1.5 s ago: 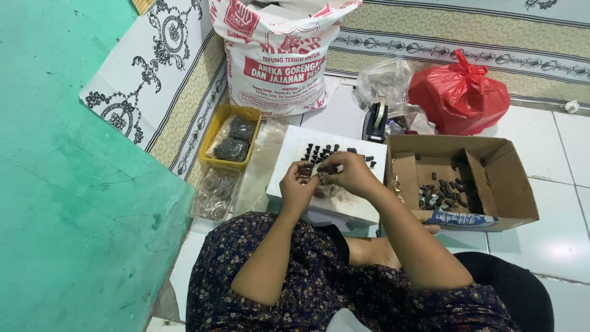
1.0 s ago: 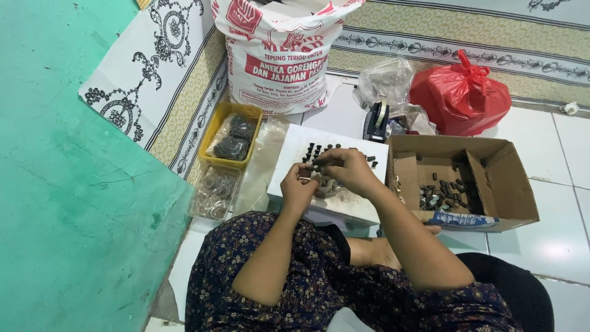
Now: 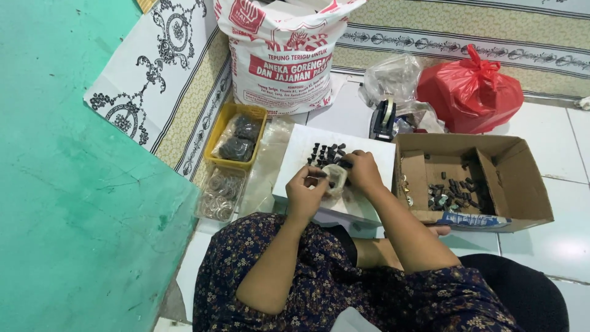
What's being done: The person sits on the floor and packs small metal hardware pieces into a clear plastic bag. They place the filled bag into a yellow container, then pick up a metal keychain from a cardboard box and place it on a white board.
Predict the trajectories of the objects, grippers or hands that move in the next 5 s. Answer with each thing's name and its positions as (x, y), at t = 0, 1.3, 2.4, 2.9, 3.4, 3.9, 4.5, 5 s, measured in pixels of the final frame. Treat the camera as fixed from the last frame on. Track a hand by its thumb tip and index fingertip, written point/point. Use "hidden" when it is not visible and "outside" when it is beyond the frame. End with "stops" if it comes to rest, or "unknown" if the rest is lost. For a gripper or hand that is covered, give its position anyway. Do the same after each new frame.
clear plastic bag of hardware pieces: (334, 180) (324, 186) (329, 181) (323, 184) (313, 176) (329, 177) (322, 177) (317, 179)
left hand: (327, 181)/(326, 177) (316, 175)/(317, 170) (318, 177)/(318, 173) (315, 173)/(314, 169) (303, 174)/(303, 172) (322, 176)/(323, 173) (314, 172)/(313, 167) (302, 176)/(302, 168)
right hand: (350, 168)/(344, 158) (330, 176)/(322, 170) (348, 169)/(351, 160) (327, 178)/(323, 170) (321, 179)/(314, 160) (334, 170)/(329, 158) (333, 156)/(340, 143) (323, 164)/(313, 155)

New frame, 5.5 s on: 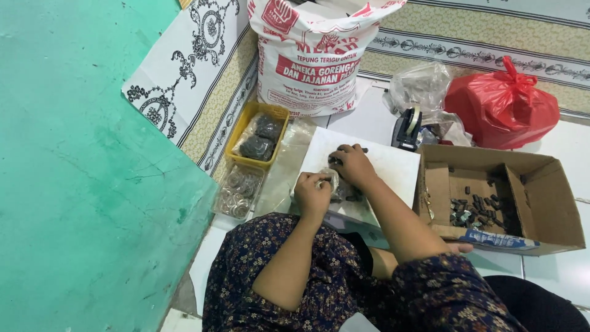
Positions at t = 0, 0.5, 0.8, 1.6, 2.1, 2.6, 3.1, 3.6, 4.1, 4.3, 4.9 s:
clear plastic bag of hardware pieces: (331, 184) (351, 185) (347, 184) (345, 185) (353, 185) (356, 186) (348, 187) (324, 179) (326, 179) (343, 178) (350, 184)
bunch of small dark metal pieces: (336, 160) (360, 170) (366, 153) (360, 155) (367, 189) (381, 176) (351, 172) (356, 152) (342, 182) (359, 185) (374, 174)
left hand: (324, 186)/(327, 181) (343, 184)/(350, 174) (340, 181)/(345, 166) (330, 180)/(334, 165) (345, 186)/(347, 174) (351, 185)/(351, 172) (343, 183)/(345, 168) (313, 179)/(317, 169) (317, 177)/(322, 167) (333, 176)/(335, 165) (337, 173)/(342, 166)
right hand: (334, 166)/(332, 157) (353, 172)/(353, 167) (362, 162)/(362, 151) (356, 162)/(355, 150) (358, 195)/(361, 183) (378, 184)/(377, 171) (357, 183)/(349, 167) (351, 155)/(351, 142) (344, 184)/(339, 181) (358, 194)/(353, 183) (369, 180)/(367, 174)

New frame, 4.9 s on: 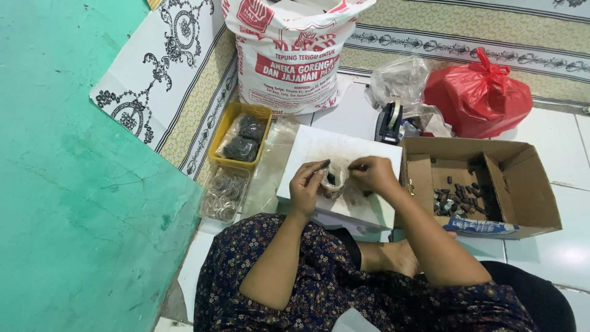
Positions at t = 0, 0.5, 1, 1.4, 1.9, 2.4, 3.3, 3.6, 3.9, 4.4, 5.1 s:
clear plastic bag of hardware pieces: (333, 180) (330, 182) (330, 181) (331, 182) (333, 182) (331, 178) (347, 186) (355, 196) (368, 201) (369, 196) (363, 206)
bunch of small dark metal pieces: (357, 169) (329, 174) hidden hidden hidden hidden hidden hidden hidden hidden hidden
small dark metal cylinder: hidden hidden (360, 171) (360, 171) (358, 171) (353, 160) hidden hidden hidden hidden hidden
left hand: (320, 170)/(324, 162) (321, 168)/(323, 159) (324, 171)/(323, 162) (324, 174)/(325, 165) (324, 174)/(327, 165) (318, 173)/(322, 160) (342, 177)/(337, 157) (360, 227)/(349, 180) (378, 227)/(358, 210) (372, 214)/(356, 195) (362, 190)/(354, 183)
right hand: (352, 175)/(350, 169) (331, 174)/(324, 162) (367, 198)/(363, 180) (368, 191)/(370, 182) (360, 177)/(356, 172) (351, 170)/(350, 159) (368, 175)/(371, 165) (375, 184)/(377, 179) (389, 183)/(388, 172) (397, 164)/(401, 152) (385, 189)/(384, 178)

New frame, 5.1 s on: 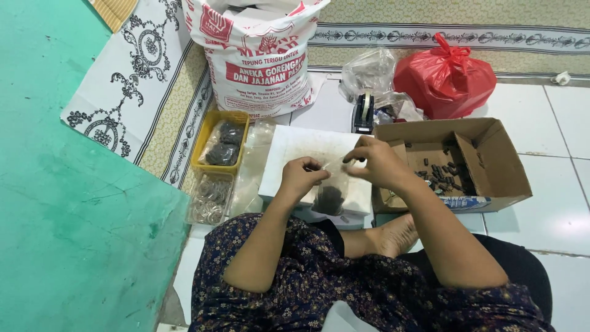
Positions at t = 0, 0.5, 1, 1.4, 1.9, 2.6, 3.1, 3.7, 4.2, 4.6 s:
clear plastic bag of hardware pieces: (331, 190) (331, 191) (321, 207) (325, 183) (331, 176) (323, 178) (322, 178) stops
left hand: (328, 175)/(322, 170) (317, 182)/(316, 171) (309, 194)/(308, 185) (323, 161)/(319, 154) (322, 165)/(315, 157) (330, 176)/(314, 164) (320, 145)/(312, 140) (311, 154)/(316, 147) (303, 148)/(310, 136) (313, 159)/(308, 148)
right hand: (347, 171)/(346, 161) (352, 197)/(351, 188) (315, 182)/(312, 178) (352, 143)/(358, 131) (353, 175)/(350, 165) (336, 139)/(343, 121) (331, 143)/(333, 141) (334, 150)/(332, 147) (330, 158)/(333, 151) (328, 163)/(329, 148)

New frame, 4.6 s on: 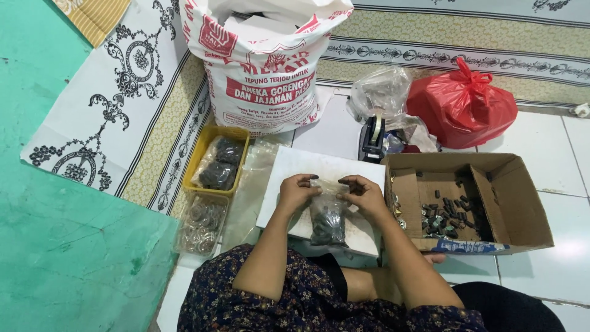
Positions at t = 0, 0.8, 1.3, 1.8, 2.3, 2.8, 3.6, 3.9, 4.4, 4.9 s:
left hand: (321, 192)/(316, 177) (325, 202)/(321, 194) stops
right hand: (339, 199)/(340, 181) (334, 201)/(337, 188) (338, 194)/(340, 190) (328, 212)/(324, 197) (327, 212)/(324, 197) (381, 138)/(386, 135) (376, 145)/(392, 140) (376, 144)/(394, 141) (379, 161)/(388, 140) (379, 158)/(389, 149)

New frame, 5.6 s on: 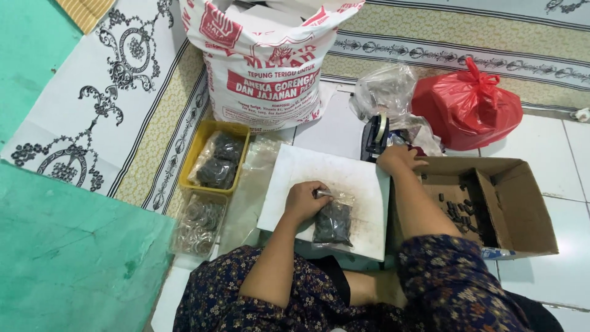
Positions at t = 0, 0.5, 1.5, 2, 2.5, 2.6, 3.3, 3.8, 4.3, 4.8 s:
clear plastic bag of hardware pieces: (333, 220) (332, 218) (330, 219) (333, 217) (331, 221) (332, 222) (344, 204) (341, 208) (344, 211) (341, 207)
left hand: (329, 198)/(329, 192) (328, 196)/(326, 190) (327, 197)/(325, 190) (329, 194)/(328, 187) (332, 193)/(328, 197) (334, 192)/(330, 198) (330, 198)/(332, 186) (302, 208)/(294, 204) (317, 200)/(310, 193) (338, 214)/(318, 207)
right hand: (386, 159)/(392, 156) (342, 188)/(346, 189) (336, 204)/(341, 202) (349, 192)/(363, 180) (346, 220)/(361, 203) (340, 229)/(361, 206) (352, 222)/(357, 197) (359, 209)/(369, 204) (355, 217)/(361, 203) (351, 217)/(355, 214)

